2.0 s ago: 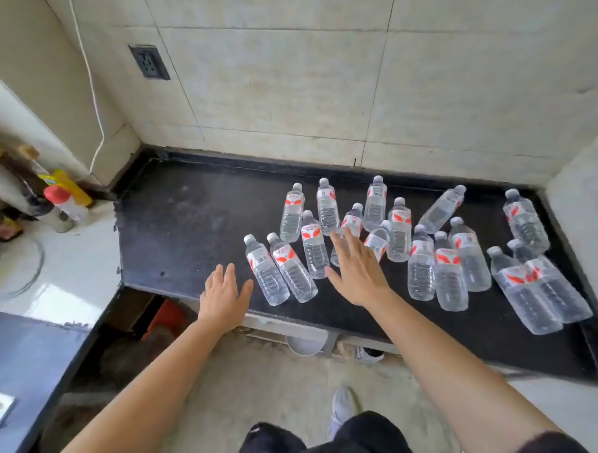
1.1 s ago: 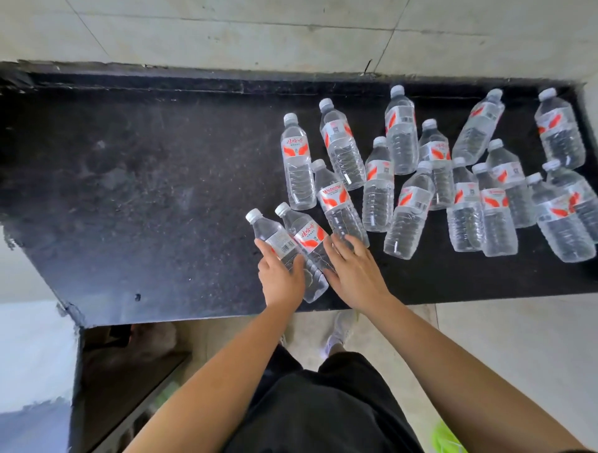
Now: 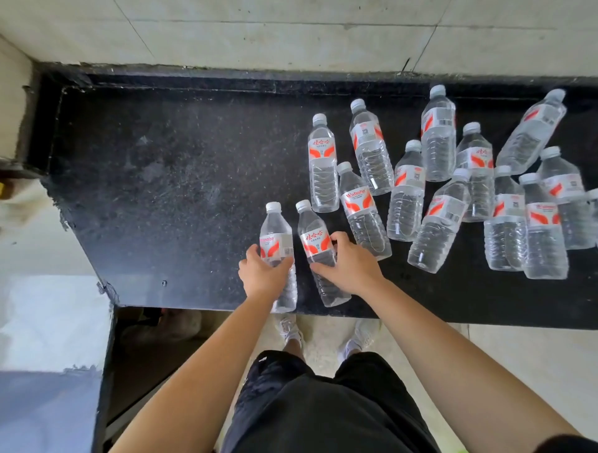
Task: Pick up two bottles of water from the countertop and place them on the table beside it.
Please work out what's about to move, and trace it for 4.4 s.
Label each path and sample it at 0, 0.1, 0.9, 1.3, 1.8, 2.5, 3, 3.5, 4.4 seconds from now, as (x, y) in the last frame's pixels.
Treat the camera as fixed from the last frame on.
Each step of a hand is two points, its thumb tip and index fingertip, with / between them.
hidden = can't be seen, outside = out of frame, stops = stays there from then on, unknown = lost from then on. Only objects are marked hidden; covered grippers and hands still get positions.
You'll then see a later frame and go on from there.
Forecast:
clear water bottle with red-white label: (278, 257) (260, 258) (267, 263) (263, 278) outside hidden hidden hidden outside
clear water bottle with red-white label: (321, 254) (321, 253) (333, 267) (351, 272) (310, 364) hidden hidden hidden outside
left hand: (292, 255)/(258, 247) (274, 259)/(240, 247) (286, 261)/(258, 247) (278, 273)/(258, 264) outside unknown
right hand: (311, 263)/(331, 237) (306, 260)/(329, 236) (310, 264)/(335, 252) (331, 276)/(356, 258) (294, 415)/(304, 356) unknown

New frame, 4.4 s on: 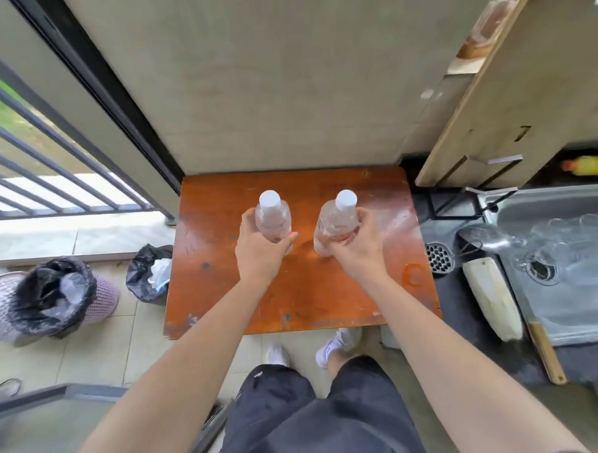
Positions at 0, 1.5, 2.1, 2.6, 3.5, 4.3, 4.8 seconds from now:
clear water bottle with red-white label: (274, 222) (279, 126) (282, 121) (282, 116) (396, 209) hidden hidden
clear water bottle with red-white label: (335, 224) (312, 132) (308, 129) (309, 127) (425, 207) hidden hidden
left hand: (298, 233)/(258, 209) (274, 105)/(259, 109) (273, 105)/(272, 132) (274, 98)/(274, 128) outside outside unknown
right hand: (318, 237)/(348, 212) (309, 113)/(313, 120) (299, 107)/(311, 114) (314, 96)/(330, 113) outside unknown

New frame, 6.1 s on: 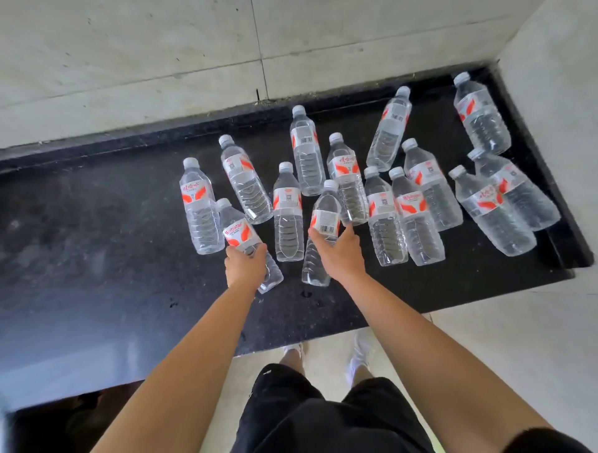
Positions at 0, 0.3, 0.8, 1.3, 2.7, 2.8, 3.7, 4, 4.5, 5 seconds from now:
clear water bottle with red-white label: (248, 245) (245, 252) (255, 285) (254, 286) outside outside hidden hidden hidden hidden
clear water bottle with red-white label: (322, 234) (325, 247) (331, 274) (338, 273) (308, 336) (272, 421) hidden hidden hidden hidden
left hand: (263, 245)/(238, 251) (259, 256)/(237, 254) (270, 292)/(240, 282) (271, 291)/(238, 281) outside outside unknown
right hand: (312, 228)/(348, 222) (318, 242)/(337, 236) (318, 280)/(348, 265) (323, 286)/(358, 254) (286, 354)/(296, 310) outside/(261, 392) unknown

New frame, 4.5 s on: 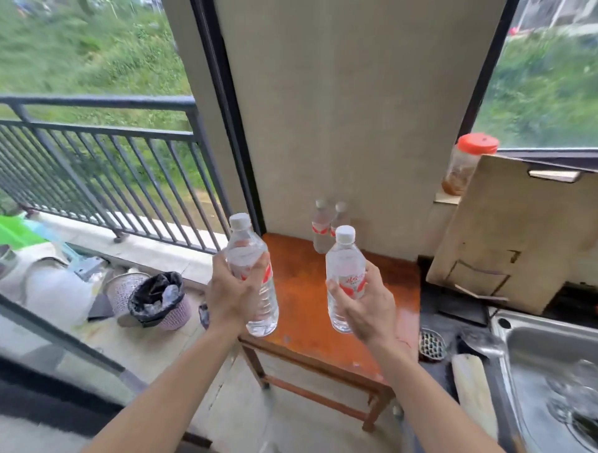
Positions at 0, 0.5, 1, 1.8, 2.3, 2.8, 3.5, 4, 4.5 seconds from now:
clear water bottle with red-white label: (252, 276) (287, 231) (293, 243) (296, 219) (302, 213) (304, 214) (301, 205) hidden hidden
clear water bottle with red-white label: (345, 279) (350, 253) (341, 266) (356, 231) (354, 220) (353, 220) (352, 214) hidden hidden
left hand: (265, 252)/(238, 251) (298, 228)/(283, 224) (306, 238)/(289, 230) (299, 198)/(290, 206) (311, 195)/(300, 212) (313, 195)/(306, 212) (351, 232)/(353, 209) outside unknown
right hand: (331, 280)/(353, 261) (341, 258)/(364, 252) (328, 268)/(361, 259) (363, 219)/(370, 226) (356, 205)/(370, 213) (358, 200)/(372, 217) (404, 252)/(436, 248) outside unknown

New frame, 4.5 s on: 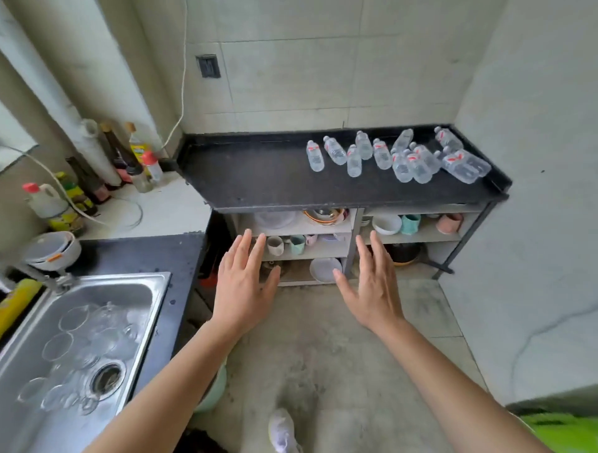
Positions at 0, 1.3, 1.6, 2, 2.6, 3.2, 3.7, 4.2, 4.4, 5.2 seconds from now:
clear water bottle with red-white label: (401, 165) (401, 165) (401, 165) (398, 166) (390, 178) (378, 173) (365, 89) (343, 87) (347, 99) outside
clear water bottle with red-white label: (418, 166) (418, 166) (418, 166) (413, 167) (406, 181) (403, 182) (389, 103) (351, 76) (336, 95) outside
left hand: (276, 268)/(260, 237) (385, 157)/(374, 151) (405, 157)/(392, 171) (403, 169)/(394, 174) (395, 173)/(388, 179) (385, 171)/(377, 173) (371, 91)/(364, 82) (349, 84)/(333, 83) (349, 93)/(334, 94) outside
right hand: (338, 270)/(360, 240) (411, 167)/(420, 158) (415, 170)/(420, 164) (410, 173)/(421, 166) (403, 169)/(413, 175) (399, 170)/(407, 176) (389, 91)/(392, 95) (359, 69)/(351, 69) (346, 92)/(332, 88) outside

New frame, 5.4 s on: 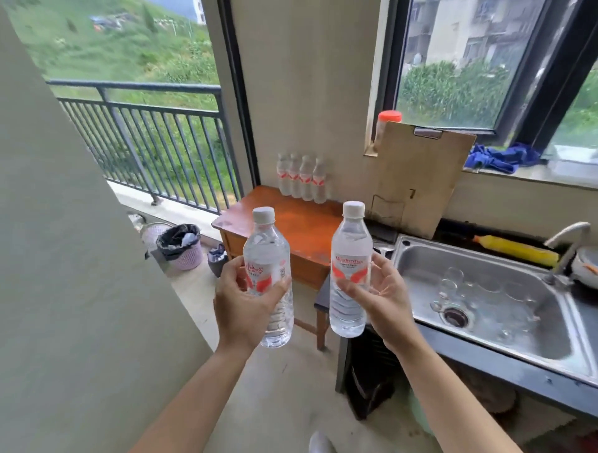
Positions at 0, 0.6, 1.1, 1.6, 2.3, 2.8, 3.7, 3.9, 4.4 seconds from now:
clear water bottle with red-white label: (269, 278) (253, 177) (266, 171) (275, 184) (270, 175) (271, 177) (267, 164) (266, 166) (270, 159)
clear water bottle with red-white label: (350, 270) (301, 188) (302, 183) (301, 195) (291, 185) (289, 185) (317, 179) (320, 178) (325, 174)
left hand: (287, 278)/(256, 261) (264, 183)/(244, 176) (273, 177)/(264, 171) (279, 193)/(275, 182) (276, 172)/(278, 168) (278, 172)/(280, 168) (273, 152)/(269, 152) (272, 152)/(268, 152) (274, 149)/(271, 147)
right hand: (341, 286)/(357, 256) (293, 197)/(309, 185) (292, 187)/(311, 185) (290, 196)/(309, 195) (294, 176)/(307, 177) (291, 176)/(301, 177) (321, 167)/(328, 168) (323, 166)/(330, 168) (327, 163)/(335, 163)

